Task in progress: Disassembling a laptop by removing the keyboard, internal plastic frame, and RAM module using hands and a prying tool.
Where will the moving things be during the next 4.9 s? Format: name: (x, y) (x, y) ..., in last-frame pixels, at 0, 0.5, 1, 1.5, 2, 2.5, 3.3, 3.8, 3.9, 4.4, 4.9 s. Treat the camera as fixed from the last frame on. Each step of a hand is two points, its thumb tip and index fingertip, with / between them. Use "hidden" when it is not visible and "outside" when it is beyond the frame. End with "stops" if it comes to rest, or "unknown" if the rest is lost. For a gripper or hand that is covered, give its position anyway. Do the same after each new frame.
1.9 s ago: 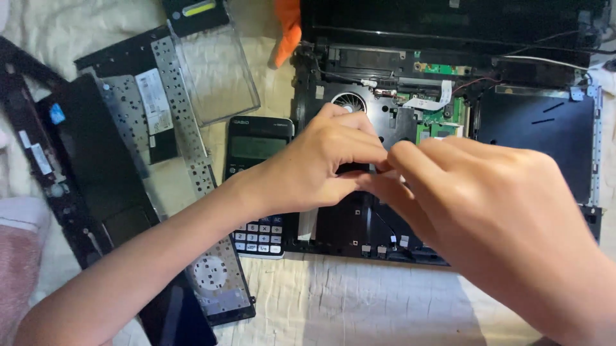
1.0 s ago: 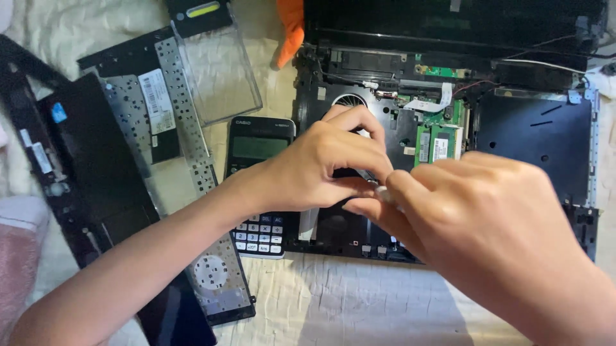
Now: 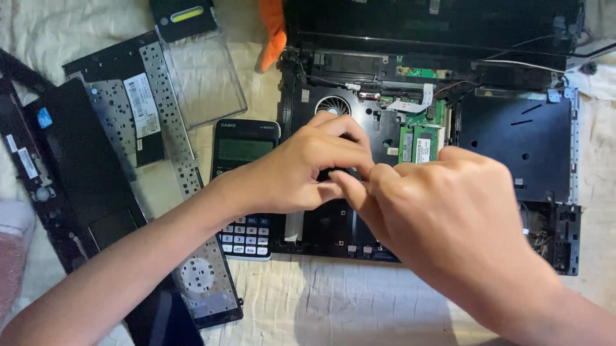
white precision screwdriver: (361, 186) (363, 184) (359, 183) (355, 181) (352, 179) (338, 159) (328, 152) (338, 158) (334, 157) (323, 155) (321, 157)
left hand: (342, 191)/(361, 184) (344, 192)/(378, 180) (316, 172)/(373, 131) (310, 171)/(366, 142) (314, 175)/(362, 153) (308, 164)/(324, 153) (302, 163)/(317, 161) (320, 173)/(327, 151) (316, 166)/(328, 154) (307, 162)/(325, 158) (305, 172)/(335, 146)
right hand: (351, 175)/(395, 209) (392, 204)/(382, 183) (384, 202)/(385, 198) (385, 205)/(383, 203) (369, 186)/(376, 186) (328, 180)/(325, 153) (335, 159)/(325, 148) (314, 146)/(351, 168) (310, 153)/(347, 166) (353, 162)/(322, 141) (297, 148)/(323, 123)

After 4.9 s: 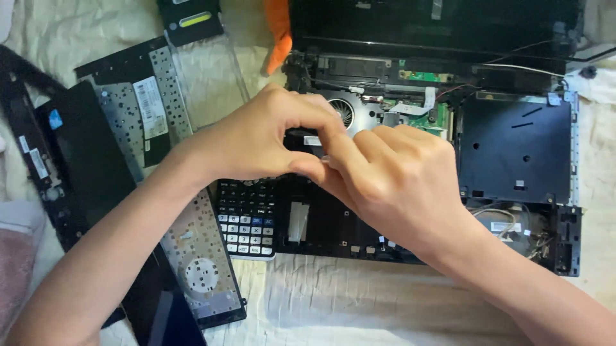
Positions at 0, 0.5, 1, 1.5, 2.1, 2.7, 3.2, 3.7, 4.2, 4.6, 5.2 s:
left hand: (311, 174)/(340, 149) (323, 170)/(334, 167) (324, 184)/(335, 158) (323, 170)/(348, 165) (317, 177)/(339, 168) (288, 143)/(347, 103) (295, 138)/(347, 98) (287, 140)/(348, 103) (313, 177)/(339, 154) (313, 170)/(345, 161) (317, 185)/(345, 152)
right hand: (304, 150)/(330, 126) (347, 166)/(327, 152) (313, 157)/(342, 156) (347, 166)/(333, 153) (317, 155)/(325, 140) (344, 179)/(338, 171) (340, 177)/(329, 165) (323, 155)/(344, 161) (330, 157)/(340, 132) (359, 180)/(326, 143) (342, 167)/(343, 165)

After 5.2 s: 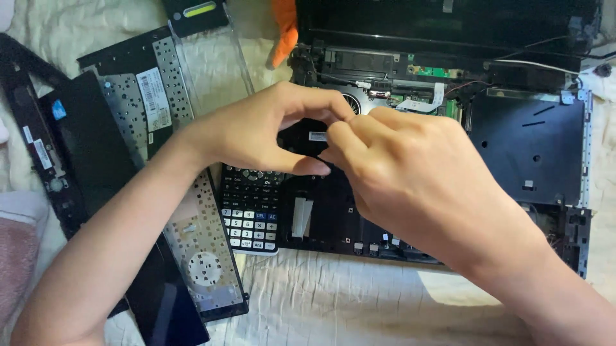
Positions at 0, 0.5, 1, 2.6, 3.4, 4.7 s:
white precision screwdriver: hidden hidden hidden (557, 150) (537, 180) (529, 202)
left hand: (321, 177)/(350, 143) (325, 161)/(335, 147) (313, 169)/(334, 158) (300, 152)/(366, 128) (319, 154)/(365, 131) (322, 154)/(362, 132)
right hand: (346, 158)/(348, 156) (315, 133)/(353, 135) (344, 177)/(328, 160) (556, 180)/(540, 171) (549, 187)/(549, 173) (537, 205)/(542, 195)

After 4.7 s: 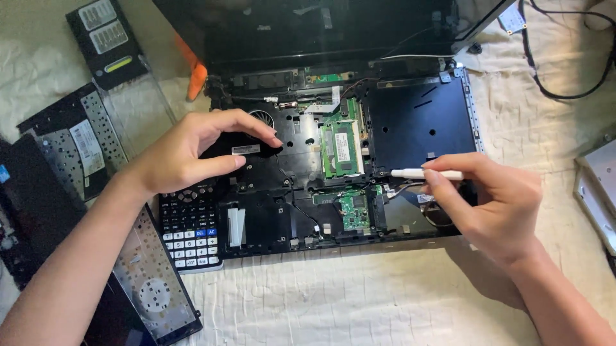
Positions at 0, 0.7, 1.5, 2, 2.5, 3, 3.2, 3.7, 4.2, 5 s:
white precision screwdriver: (426, 174) (425, 182) (418, 185) (423, 191) (427, 192) (439, 188) (438, 190) (452, 178) (499, 158) (489, 157)
right hand: (433, 175)/(434, 166) (429, 190)/(429, 181) (421, 190)/(423, 185) (416, 195)/(418, 184) (422, 203)/(421, 188) (431, 191)/(432, 182) (427, 194)/(430, 183) (444, 184)/(445, 175) (496, 157)/(497, 153) (485, 157)/(487, 153)

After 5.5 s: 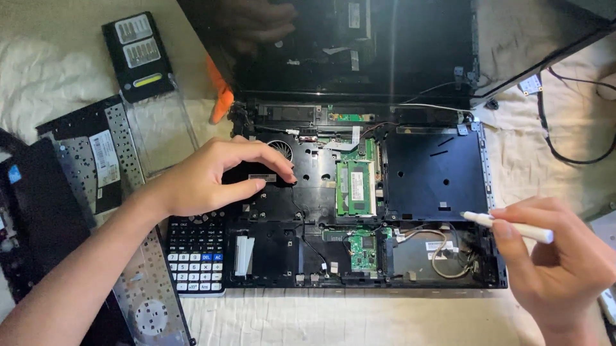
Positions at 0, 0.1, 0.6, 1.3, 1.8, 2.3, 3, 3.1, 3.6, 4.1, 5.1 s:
white precision screwdriver: (506, 226) (498, 228) (508, 227) (510, 227) (498, 227) (493, 227) (479, 212) stops
right hand: (501, 222)/(507, 217) (490, 226)/(495, 221) (499, 226)/(506, 218) (500, 222)/(509, 217) (487, 224)/(496, 216) (482, 225)/(490, 218) (472, 217)/(474, 205) (474, 221)/(476, 209) (470, 209)/(477, 204) (474, 209)/(481, 202) (474, 213)/(484, 204)

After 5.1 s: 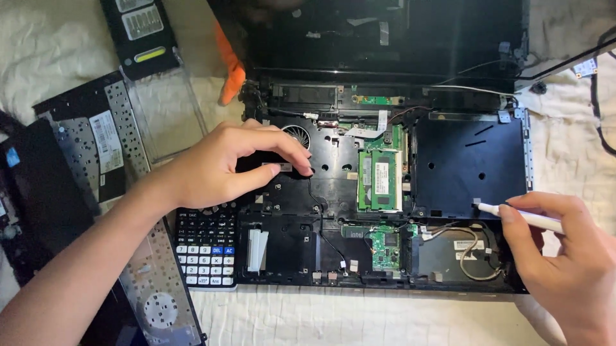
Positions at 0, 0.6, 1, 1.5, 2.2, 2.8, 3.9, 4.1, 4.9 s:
white precision screwdriver: (520, 216) (519, 215) (519, 218) (515, 219) (522, 220) (522, 209) (430, 160) (422, 187) (427, 161)
left hand: (271, 174)/(304, 170) (269, 175)/(303, 167) (270, 176)/(302, 172) (273, 176)/(305, 169) (249, 129)/(268, 112) (272, 140)/(289, 142) (264, 131)/(277, 130) stops
right hand: (510, 214)/(523, 204) (517, 212)/(522, 204) (517, 212)/(523, 207) (511, 212)/(517, 206) (517, 213)/(527, 204) (516, 213)/(526, 177) (429, 163)/(417, 161) (428, 189)/(416, 189) (431, 158)/(416, 158)

